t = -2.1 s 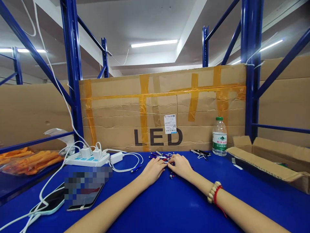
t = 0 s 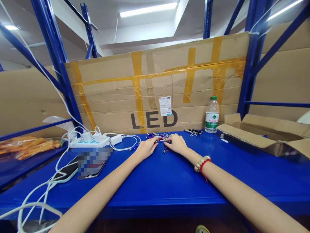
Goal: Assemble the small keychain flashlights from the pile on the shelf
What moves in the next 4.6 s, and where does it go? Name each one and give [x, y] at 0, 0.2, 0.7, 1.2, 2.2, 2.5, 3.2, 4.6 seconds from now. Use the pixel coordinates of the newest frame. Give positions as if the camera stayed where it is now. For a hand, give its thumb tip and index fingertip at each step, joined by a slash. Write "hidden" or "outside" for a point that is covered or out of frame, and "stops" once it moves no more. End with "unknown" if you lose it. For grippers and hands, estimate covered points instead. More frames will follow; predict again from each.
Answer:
right hand: [165, 142]/[165, 142] [167, 144]/[166, 144] [167, 144]/[167, 144] [159, 137]/[158, 137] [159, 149]/[163, 149] [161, 147]/[160, 145] [163, 146]/[162, 145] [159, 138]/[158, 136]

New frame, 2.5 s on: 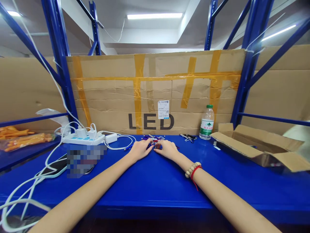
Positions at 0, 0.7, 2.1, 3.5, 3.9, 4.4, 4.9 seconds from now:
left hand: [153, 146]/[152, 143] [152, 146]/[152, 143] [152, 143]/[156, 140] [153, 147]/[156, 146] [153, 146]/[156, 144] [153, 143]/[156, 142] [156, 145]/[159, 145]
right hand: [156, 149]/[155, 147] [158, 148]/[157, 147] [154, 140]/[153, 138] [154, 147]/[156, 147] [153, 146]/[157, 146] [155, 142]/[155, 142] [157, 145]/[158, 145]

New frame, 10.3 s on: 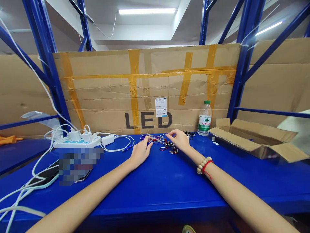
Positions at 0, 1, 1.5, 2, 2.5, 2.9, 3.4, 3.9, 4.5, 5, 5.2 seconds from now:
flashlight end cap with carabiner: hidden hidden hidden hidden [164, 140] [155, 141] [155, 142] [157, 141] [155, 142] stops
right hand: [167, 134]/[168, 137] [167, 144]/[168, 144] [169, 143]/[166, 142] [169, 142]/[167, 143] [163, 136]/[163, 141] [155, 139]/[154, 140] [155, 140]/[154, 143] [155, 139]/[154, 141] [152, 141]/[154, 142] [151, 142]/[156, 141] [151, 143]/[156, 142]

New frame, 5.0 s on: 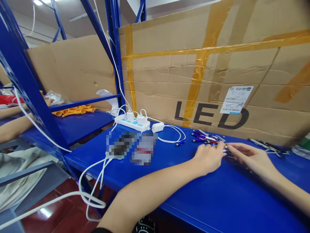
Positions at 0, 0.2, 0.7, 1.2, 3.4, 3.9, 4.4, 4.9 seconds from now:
flashlight end cap with carabiner: [229, 153] [228, 151] [226, 151] [226, 151] hidden [227, 153] [232, 159] [232, 155]
left hand: [226, 154]/[221, 147] [224, 153]/[219, 147] [222, 152]/[217, 145] [222, 151]/[217, 148] [216, 153]/[218, 151] [222, 156]/[220, 155] [227, 159]/[227, 160] [228, 156]/[228, 156]

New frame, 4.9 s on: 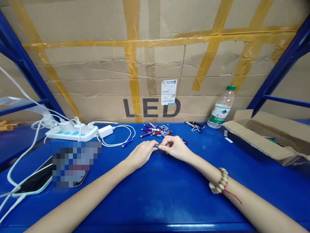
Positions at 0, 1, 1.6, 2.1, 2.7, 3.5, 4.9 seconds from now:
blue mini flashlight body: [156, 146] [156, 143] [157, 144] [161, 151] [158, 149] stops
left hand: [157, 147]/[159, 147] [155, 144]/[158, 143] [156, 145]/[158, 149] [160, 153]/[166, 154] [158, 148]/[163, 150] [157, 148]/[162, 151] [158, 147]/[162, 146]
right hand: [158, 146]/[162, 149] [160, 144]/[157, 142] [165, 143]/[157, 141] [161, 152]/[158, 142] [162, 146]/[158, 141] [161, 146]/[158, 145] [159, 145]/[162, 149]

